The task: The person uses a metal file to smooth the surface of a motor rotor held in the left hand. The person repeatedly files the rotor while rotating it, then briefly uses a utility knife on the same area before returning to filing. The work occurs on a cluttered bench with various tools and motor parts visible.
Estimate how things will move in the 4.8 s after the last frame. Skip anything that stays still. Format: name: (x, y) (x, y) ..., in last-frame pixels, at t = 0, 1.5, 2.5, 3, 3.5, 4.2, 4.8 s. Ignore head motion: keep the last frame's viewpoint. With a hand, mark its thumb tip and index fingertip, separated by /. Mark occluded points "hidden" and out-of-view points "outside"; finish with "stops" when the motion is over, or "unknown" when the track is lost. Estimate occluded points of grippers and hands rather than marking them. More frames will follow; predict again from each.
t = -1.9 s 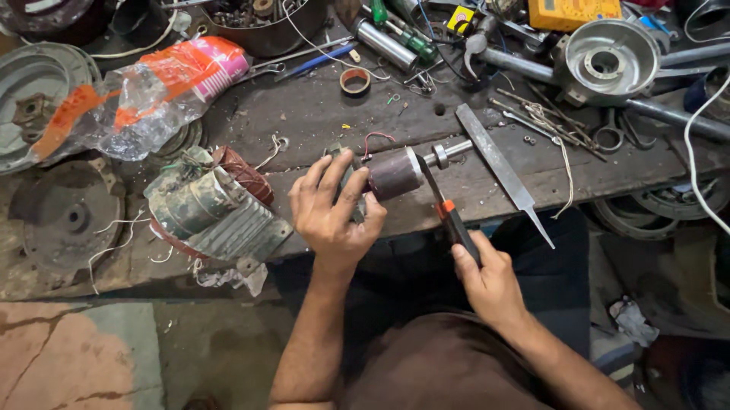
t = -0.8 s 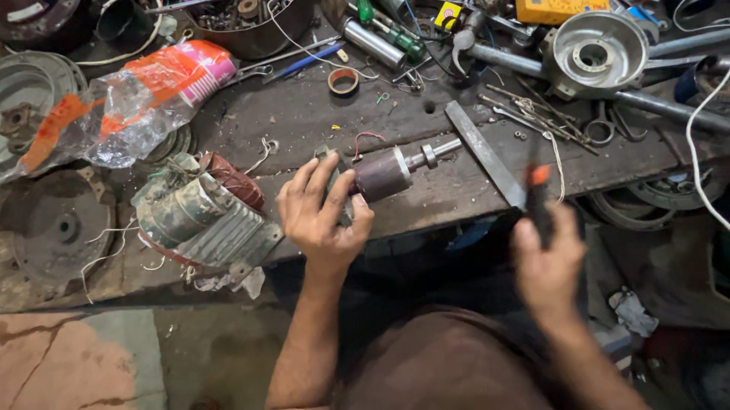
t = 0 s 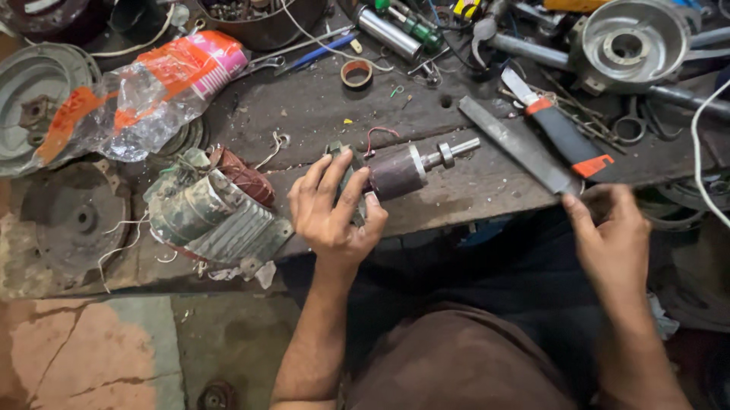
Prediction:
flat metal file: (529, 154) (454, 210) (450, 189) (446, 171) (444, 167) (447, 189) (430, 156)
left hand: (368, 196)/(364, 169) (381, 191)/(378, 167) (380, 189)/(377, 165) (381, 191)/(380, 167) (378, 192)/(377, 167) (373, 186)/(371, 164) (365, 192)/(358, 170)
right hand: (566, 199)/(581, 205) (461, 269)/(470, 224) (461, 252)/(468, 212) (453, 233)/(460, 188) (448, 235)/(455, 191) (450, 253)/(461, 211) (445, 223)/(458, 184)

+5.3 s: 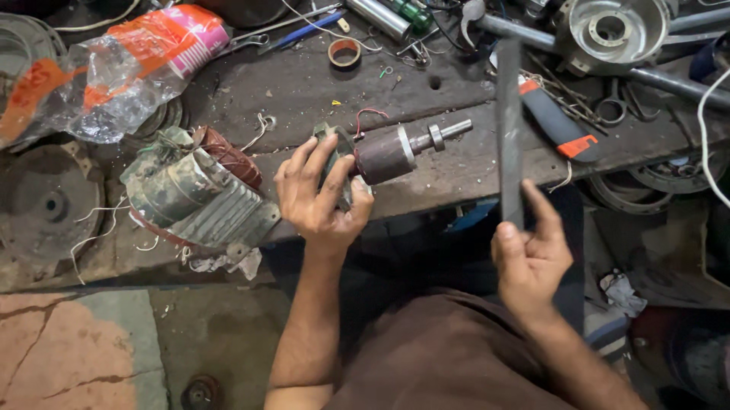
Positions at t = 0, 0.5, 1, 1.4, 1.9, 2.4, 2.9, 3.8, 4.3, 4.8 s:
flat metal file: (510, 142) (437, 183) (447, 197) (435, 175) (424, 142) (423, 139) (432, 168) (435, 188) (432, 187) (440, 199)
left hand: (353, 179)/(348, 156) (355, 178)/(348, 154) (365, 172)/(358, 147) (358, 173)/(352, 150) (364, 174)/(361, 152) (362, 167)/(357, 143) (366, 175)/(362, 149) (356, 183)/(354, 158) (350, 171)/(343, 145) (349, 168)/(340, 145)
right hand: (505, 227)/(530, 187) (452, 239)/(465, 198) (456, 256)/(468, 213) (452, 245)/(461, 201) (435, 210)/(443, 164) (436, 210)/(441, 166) (428, 248)/(442, 187) (470, 299)/(428, 244) (461, 241)/(446, 259) (497, 271)/(465, 280)

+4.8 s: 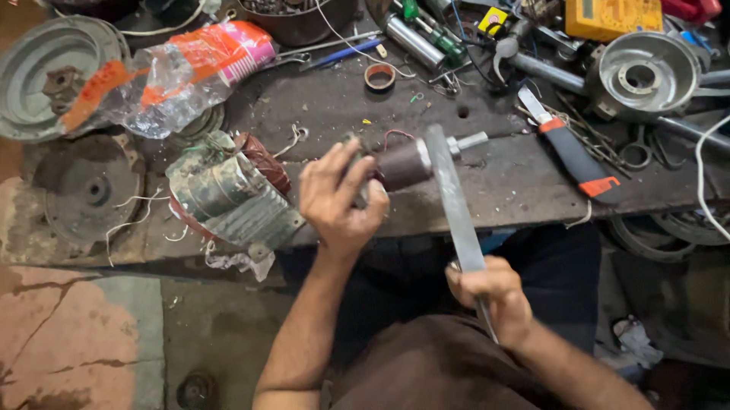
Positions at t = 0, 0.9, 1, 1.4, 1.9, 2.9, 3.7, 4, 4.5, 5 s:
flat metal file: (460, 222) (451, 190) (453, 188) (448, 202) (445, 205) (459, 190) (459, 199) (463, 230) (456, 206) (534, 226)
motor rotor with shaft and end cover: (398, 167) (408, 182) (410, 177) (400, 173) (397, 174) (410, 170) stops
left hand: (375, 184)/(369, 161) (382, 189)/(385, 167) (384, 188)/(389, 166) (373, 185)/(372, 161) (367, 190)/(365, 165) (389, 176)/(390, 155) (389, 186)/(393, 164) (385, 181)/(386, 158) stops
right hand: (512, 299)/(477, 306) (474, 251)/(449, 267) (472, 245)/(453, 263) (457, 284)/(453, 283) (427, 317)/(442, 265) (445, 236)/(453, 232) (437, 273)/(455, 263) (438, 303)/(463, 290) (433, 270)/(454, 260) (514, 317)/(512, 293)

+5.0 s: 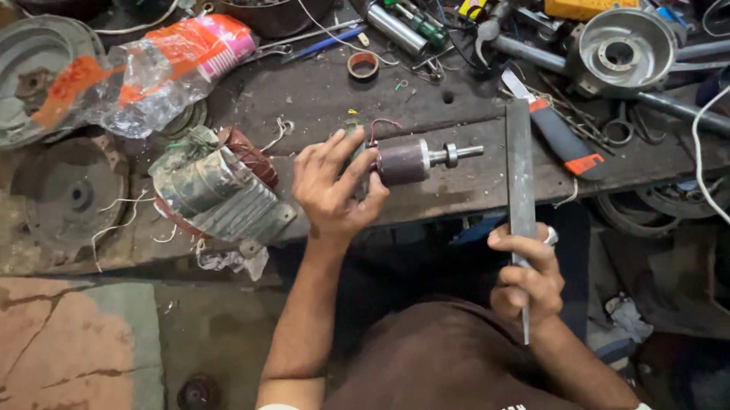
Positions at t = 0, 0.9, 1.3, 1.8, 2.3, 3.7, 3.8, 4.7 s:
flat metal file: (521, 207) (444, 223) (449, 223) (449, 211) (446, 188) (432, 188) (440, 204) (454, 232)
left hand: (373, 174)/(373, 150) (362, 171)/(361, 146) (371, 176)/(373, 152) (371, 179)/(373, 155) (379, 178)/(381, 156) (358, 176)/(357, 154) stops
right hand: (505, 298)/(503, 275) (422, 286)/(442, 274) (422, 282)/(448, 269) (423, 289)/(453, 271) (426, 266)/(450, 251) (411, 278)/(439, 259) (412, 274)/(439, 257) (426, 273)/(450, 270)

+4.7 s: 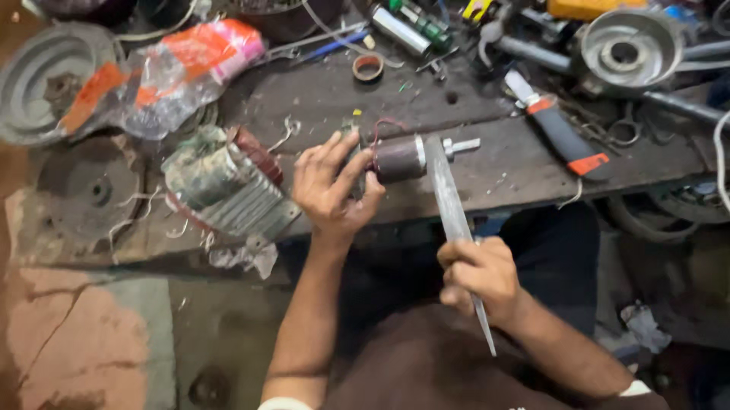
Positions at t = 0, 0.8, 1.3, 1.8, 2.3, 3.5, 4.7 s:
flat metal file: (459, 232) (469, 223) (461, 214) (449, 190) (449, 205) (563, 229) (548, 165)
right hand: (430, 273)/(454, 270) (440, 268)/(453, 260) (441, 272)/(458, 261) (425, 254)/(446, 245) (431, 270)/(452, 264) (574, 295)/(557, 289) (591, 178)/(578, 195)

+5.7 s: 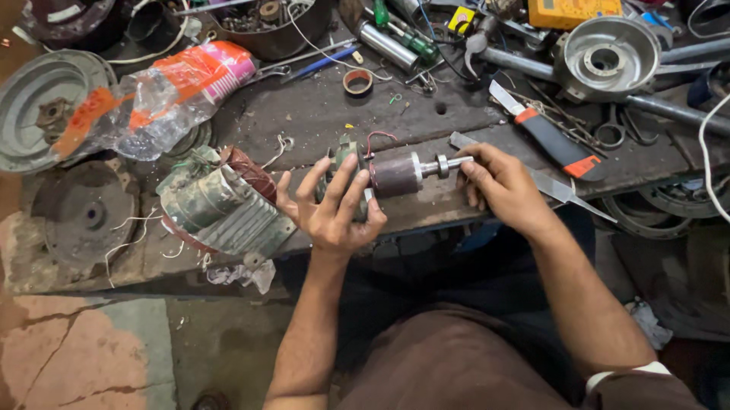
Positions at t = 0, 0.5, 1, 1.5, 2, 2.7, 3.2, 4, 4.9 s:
flat metal file: (534, 180) (534, 180) (534, 182) (532, 187) (452, 199) (443, 194) hidden hidden hidden
motor rotor with shaft and end cover: (389, 174) (388, 178) (391, 181) (392, 178) (392, 178) (398, 178) (400, 174) (398, 190) (400, 182)
left hand: (370, 196)/(365, 173) (370, 198)/(364, 174) (372, 201)/(368, 175) (374, 197)/(369, 172) (373, 197)/(370, 171) (377, 197)/(376, 173) (378, 199)/(375, 176) (380, 209)/(377, 182) (383, 197)/(378, 169)
right hand: (465, 165)/(456, 159) (464, 153)/(467, 179) (556, 209)/(582, 199) (545, 224)/(533, 248) (471, 246)/(468, 224) (446, 261)/(452, 213) (439, 215)/(440, 196) (438, 235)/(439, 223) (456, 217)/(457, 208)

